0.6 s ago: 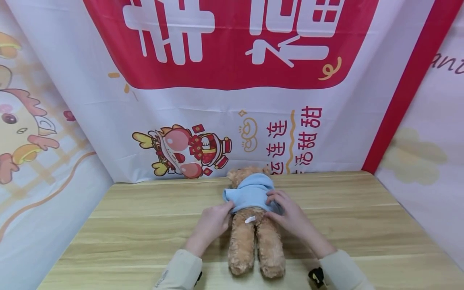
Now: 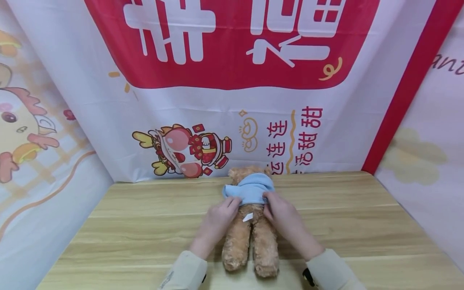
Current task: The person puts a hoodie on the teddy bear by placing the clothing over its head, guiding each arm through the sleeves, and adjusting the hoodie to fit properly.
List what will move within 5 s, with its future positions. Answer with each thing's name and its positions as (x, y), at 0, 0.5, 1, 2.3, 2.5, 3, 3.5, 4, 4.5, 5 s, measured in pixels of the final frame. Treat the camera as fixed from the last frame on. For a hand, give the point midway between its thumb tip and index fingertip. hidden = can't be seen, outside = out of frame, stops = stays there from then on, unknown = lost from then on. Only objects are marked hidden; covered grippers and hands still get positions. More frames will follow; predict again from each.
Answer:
brown teddy bear: (251, 219) (249, 220) (249, 221) (247, 227) (248, 228) (245, 228) (245, 228) (257, 224) (267, 226) (261, 227)
light blue toy hoodie: (250, 191) (249, 192) (249, 195) (255, 207) (255, 210) (251, 207) (250, 205) (251, 200) (256, 207) (251, 208)
left hand: (236, 202) (237, 205) (243, 207) (248, 204) (248, 202) (239, 202) (242, 202) (241, 203) (248, 211) (238, 201)
right hand: (261, 200) (257, 202) (254, 213) (257, 192) (255, 204) (259, 212) (255, 210) (260, 200) (258, 202) (253, 203)

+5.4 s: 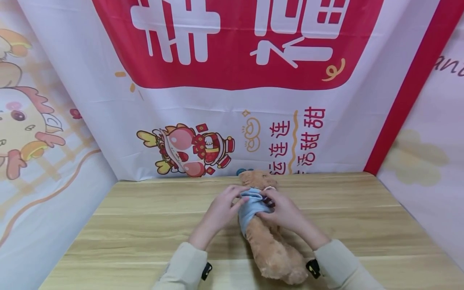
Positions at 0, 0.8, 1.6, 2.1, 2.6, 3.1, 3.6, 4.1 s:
brown teddy bear: (262, 226) (251, 219) (255, 216) (256, 216) (256, 215) (256, 217) (255, 217) (253, 217)
light blue toy hoodie: (252, 207) (248, 202) (249, 199) (250, 198) (251, 197) (254, 201) stops
left hand: (246, 193) (231, 199) (236, 203) (244, 205) (243, 204) (244, 205) (239, 206) (232, 206)
right hand: (254, 204) (259, 209) (261, 203) (260, 202) (264, 203) (270, 210) (268, 209) (263, 209)

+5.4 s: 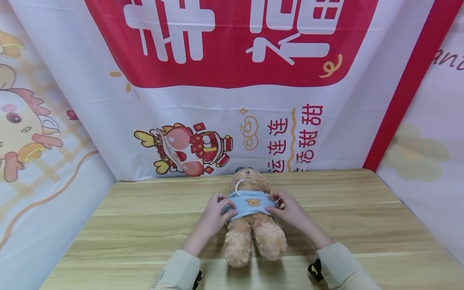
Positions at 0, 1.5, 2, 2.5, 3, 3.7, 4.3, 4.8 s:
left hand: (233, 209) (251, 205) (251, 210) (247, 210) (249, 208) (255, 209) (254, 212) (257, 215)
right hand: (264, 203) (269, 213) (267, 212) (265, 207) (266, 201) (270, 206) (275, 204) (274, 198)

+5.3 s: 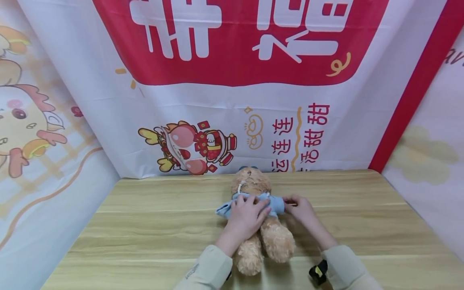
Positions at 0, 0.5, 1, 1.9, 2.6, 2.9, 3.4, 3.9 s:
light blue toy hoodie: (257, 204) (254, 204) (246, 206) (252, 207) (249, 207) (246, 205) (249, 209) (250, 208)
left hand: (267, 203) (269, 204) (266, 207) (266, 211) (266, 209) (257, 211) (227, 196) (228, 200)
right hand: (279, 201) (274, 202) (270, 203) (278, 197) (268, 194) (255, 196) (249, 203) (243, 212)

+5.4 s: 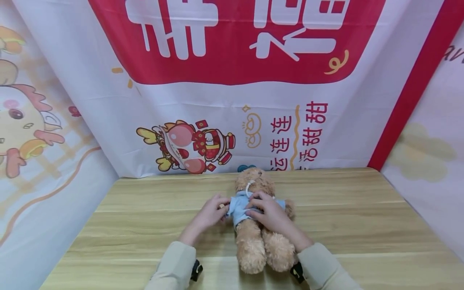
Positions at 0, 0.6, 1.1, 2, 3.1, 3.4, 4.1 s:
left hand: (229, 206) (225, 196) (227, 204) (221, 200) (221, 194) (227, 199) (226, 200)
right hand: (242, 212) (245, 215) (242, 212) (238, 214) (260, 196) (271, 204) (268, 197)

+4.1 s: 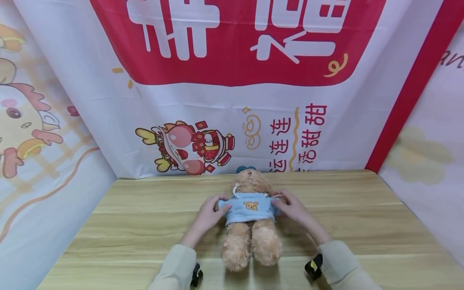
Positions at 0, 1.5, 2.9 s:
left hand: (226, 201) (226, 223) (225, 225)
right hand: (268, 198) (262, 217) (269, 219)

